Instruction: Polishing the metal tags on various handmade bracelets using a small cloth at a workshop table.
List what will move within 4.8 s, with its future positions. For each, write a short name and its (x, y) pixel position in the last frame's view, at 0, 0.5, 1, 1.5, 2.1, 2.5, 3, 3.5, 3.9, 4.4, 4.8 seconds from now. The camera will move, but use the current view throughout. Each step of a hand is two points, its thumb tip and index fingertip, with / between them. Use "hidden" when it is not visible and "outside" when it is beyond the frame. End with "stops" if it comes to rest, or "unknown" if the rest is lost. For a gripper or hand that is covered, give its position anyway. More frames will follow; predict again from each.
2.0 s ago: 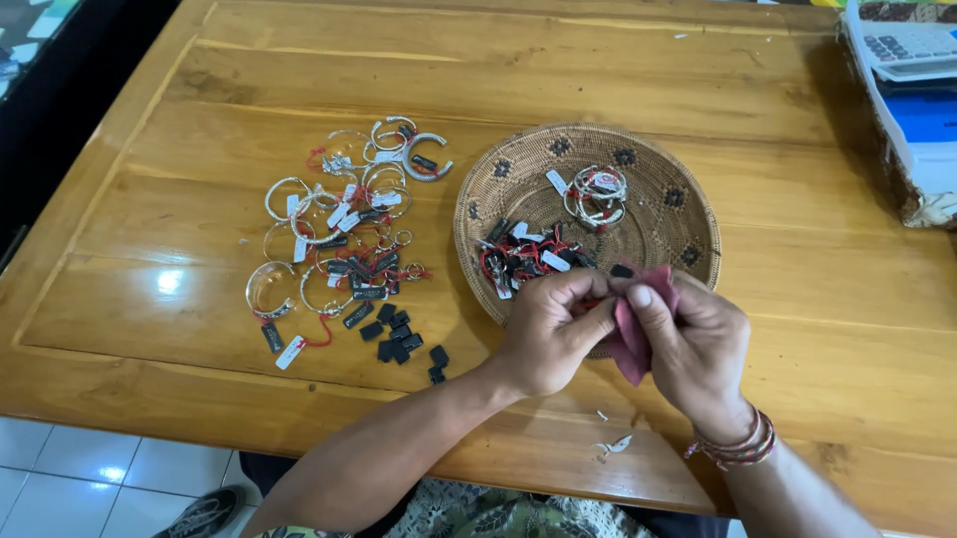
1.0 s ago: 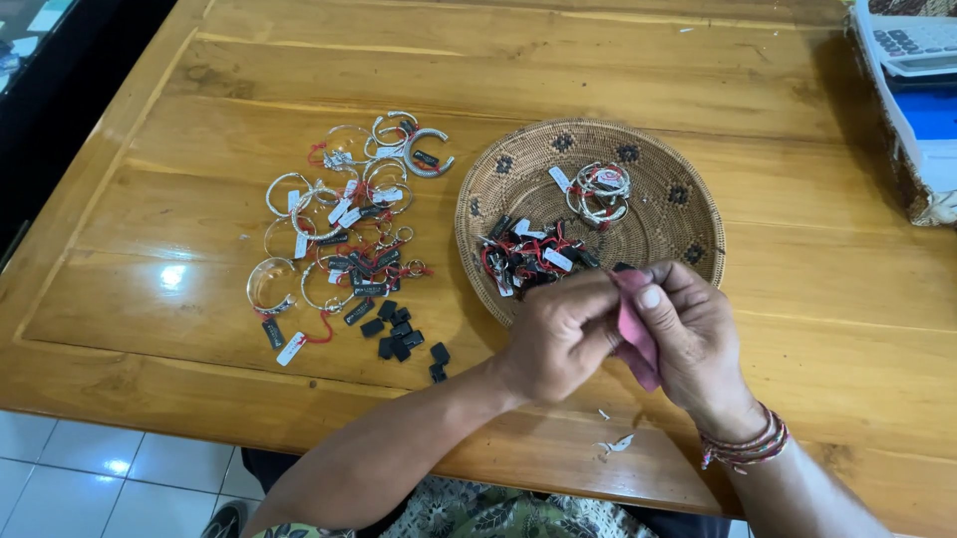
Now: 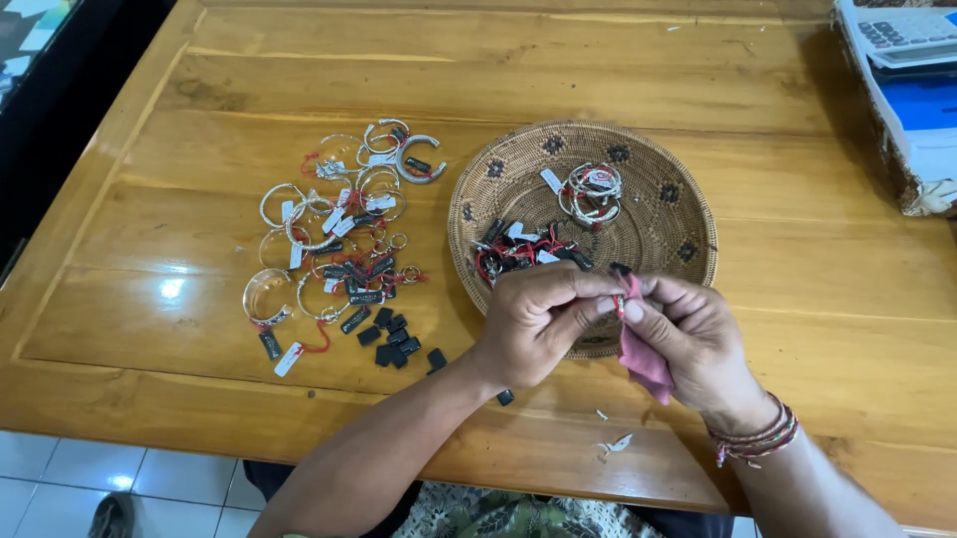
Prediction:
pink polishing cloth: (641, 347) (639, 328) (633, 332) (641, 298) (624, 310) (630, 313) (621, 320) (637, 326) (627, 338) (629, 328) (623, 339)
silver ring with red string and tags: (618, 305) (634, 286) (627, 290) (609, 277) hidden hidden hidden hidden hidden hidden hidden
left hand: (613, 294)/(628, 287) (607, 302)/(618, 305) (634, 304)/(633, 275) (606, 287)/(605, 283) (624, 317)/(618, 323) (626, 324)/(603, 339) (617, 320)/(595, 337) (629, 321)/(618, 331) (624, 328)/(603, 334) (625, 324)/(612, 327) (625, 320)/(621, 321)
right hand: (628, 304)/(612, 306) (644, 288)/(629, 300) (637, 294)/(631, 296) (638, 288)/(630, 265) (624, 294)/(622, 299) (639, 294)/(639, 309) (622, 303)/(625, 310) (643, 315)/(637, 319) (639, 320)/(632, 321) (643, 300)/(631, 302) (645, 313)/(633, 312)

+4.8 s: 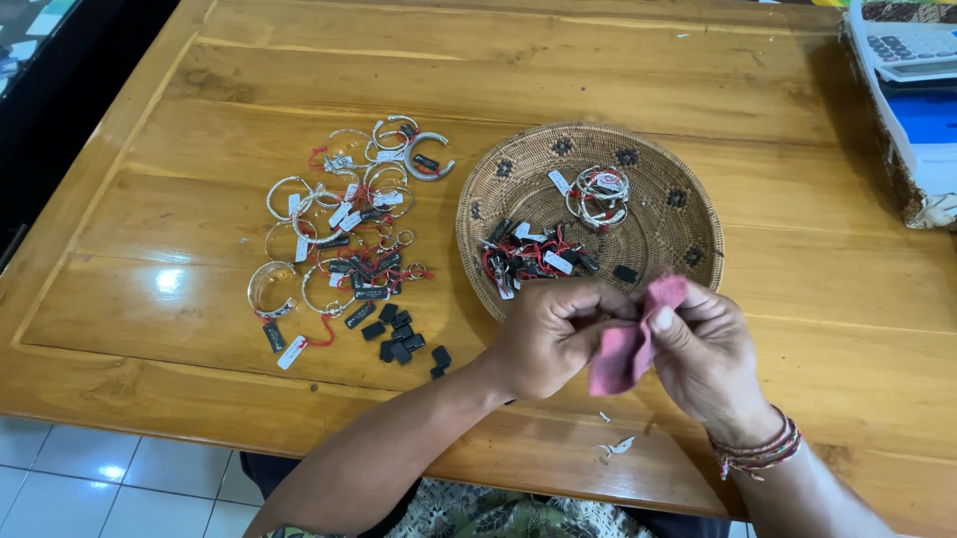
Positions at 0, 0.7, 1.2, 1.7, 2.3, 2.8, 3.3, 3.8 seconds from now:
pink polishing cloth: (631, 342) (641, 332) (636, 311) (653, 317) (676, 293) (635, 318) stops
silver ring with red string and tags: hidden hidden (623, 282) (623, 284) (633, 298) (632, 310) (633, 313) hidden
left hand: (636, 322)/(632, 323) (644, 325)/(641, 325) (621, 291)/(618, 294) (616, 288)/(617, 293) (633, 311)/(628, 301) (636, 308)/(639, 310) stops
right hand: (654, 317)/(642, 315) (664, 297)/(654, 308) (654, 294)/(641, 298) (648, 292)/(642, 296) (688, 286)/(700, 281) (646, 305)/(625, 284) (648, 312)/(635, 305) (649, 306)/(637, 296)

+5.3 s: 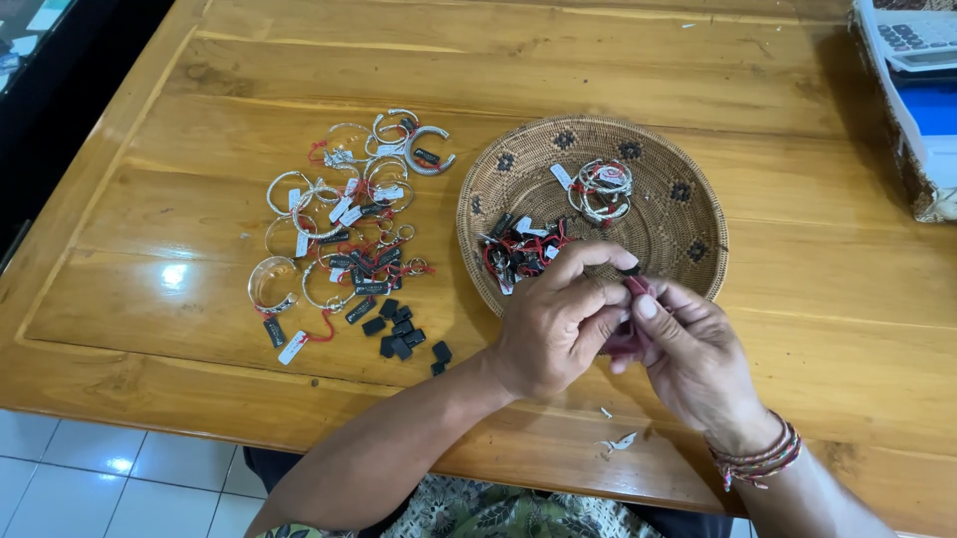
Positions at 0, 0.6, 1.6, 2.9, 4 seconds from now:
pink polishing cloth: (628, 320) (626, 321) (633, 327) (664, 309) (647, 313)
silver ring with red string and tags: (627, 309) (631, 304) hidden (629, 288) (511, 238)
left hand: (623, 297)/(624, 305) (621, 296)/(620, 302) (629, 306)/(629, 315) (628, 293)/(624, 295) (502, 246)/(506, 235)
right hand: (645, 307)/(628, 299) (650, 309)/(634, 301) (655, 314)/(638, 306) (637, 290)/(648, 292) (668, 285)/(666, 321)

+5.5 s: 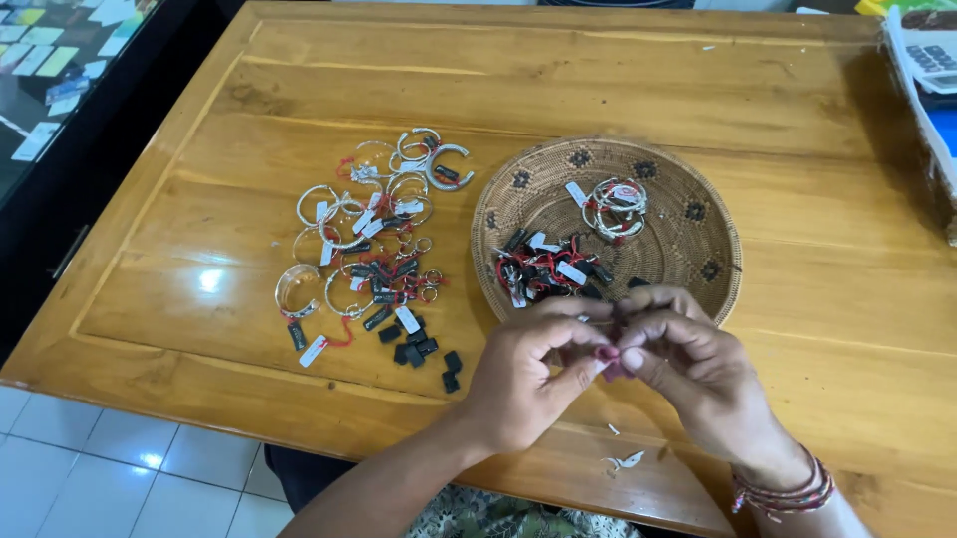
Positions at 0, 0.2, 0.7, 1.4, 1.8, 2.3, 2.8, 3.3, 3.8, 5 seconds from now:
pink polishing cloth: (612, 360) (629, 365) (642, 349) (598, 325) (608, 313) (672, 305) (670, 301) (660, 313) (662, 305) (696, 281)
left hand: (604, 361)/(609, 347) (602, 362)/(584, 363) (620, 348)/(604, 350) (599, 299)/(605, 273) (595, 321)/(580, 322) (667, 276)/(663, 286) (633, 287)/(613, 222) (649, 305)/(651, 268) (637, 299)/(638, 301) (594, 264)/(591, 266)
right hand: (628, 357)/(621, 351) (646, 336)/(640, 338) (669, 326)/(648, 315) (662, 310)/(682, 306) (659, 310)/(673, 305) (682, 302)/(681, 309) (672, 290)/(662, 284) (659, 311)/(677, 249) (652, 313)/(658, 270) (699, 272)/(679, 267)

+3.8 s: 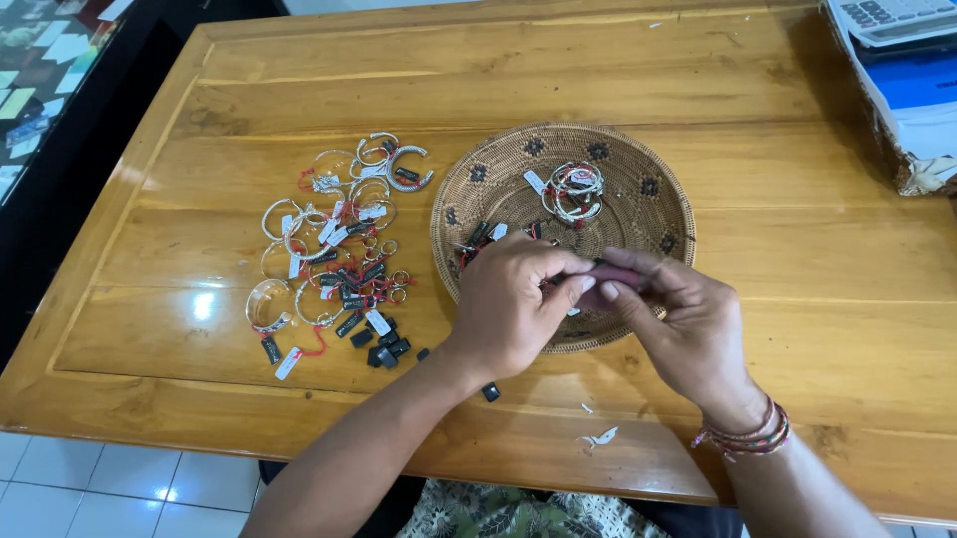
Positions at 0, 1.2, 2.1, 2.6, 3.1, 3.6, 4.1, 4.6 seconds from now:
pink polishing cloth: (610, 281) (647, 254) (638, 277) (613, 288) (653, 274) (684, 282) (678, 281) (703, 266)
silver ring with red string and tags: hidden hidden (598, 270) (596, 273) (613, 260) (633, 264) (628, 268) (649, 253)
left hand: (584, 277)/(586, 280) (556, 249)/(554, 251) (588, 285)/(590, 272) (594, 300)/(591, 275) (540, 287)/(543, 267) (514, 306)/(533, 293) (583, 313)/(586, 302) (567, 301)/(580, 272)
right hand: (604, 290)/(605, 247) (649, 245)/(629, 243) (614, 262)/(607, 259) (601, 269)/(610, 267) (625, 256)/(628, 254) (649, 263)/(643, 251) (643, 262)/(640, 257) (658, 243)/(656, 236)

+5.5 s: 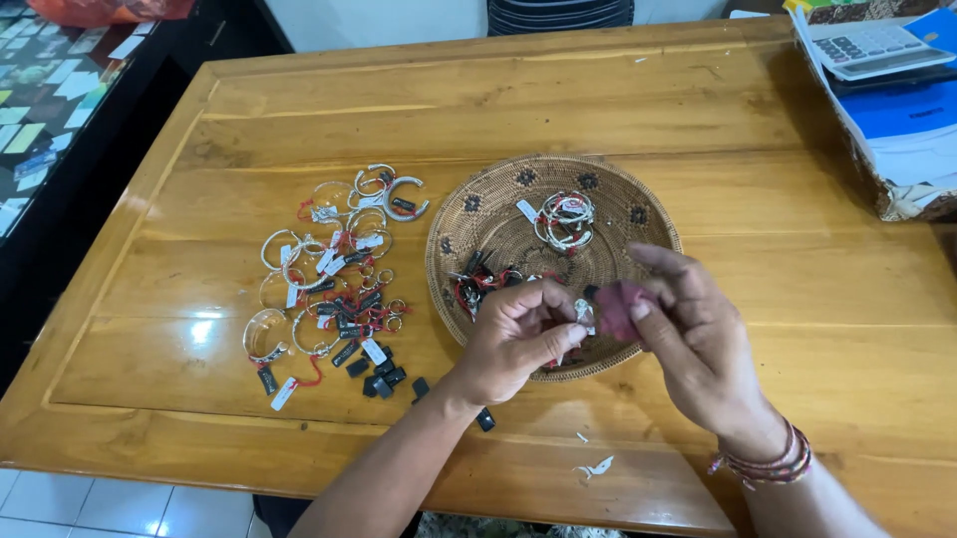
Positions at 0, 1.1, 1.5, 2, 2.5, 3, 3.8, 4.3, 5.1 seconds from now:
pink polishing cloth: (621, 308) (587, 341) (593, 337) (582, 339) (593, 330) (586, 337) (578, 352) (580, 350) (585, 365)
left hand: (584, 332)/(575, 328) (583, 330)/(578, 338) (581, 335)/(587, 347) (569, 317)/(561, 338) (594, 332)/(589, 357) (578, 323)/(582, 337) (578, 342)/(573, 363) (579, 342)/(578, 361) (585, 350)/(579, 359)
right hand: (636, 306)/(622, 253) (596, 328)/(590, 320) (600, 316)/(606, 337) (586, 317)/(582, 328) (599, 310)/(591, 331) (589, 319)/(585, 323) (572, 345)/(568, 339) (571, 338)/(575, 344) (578, 364)/(563, 344)

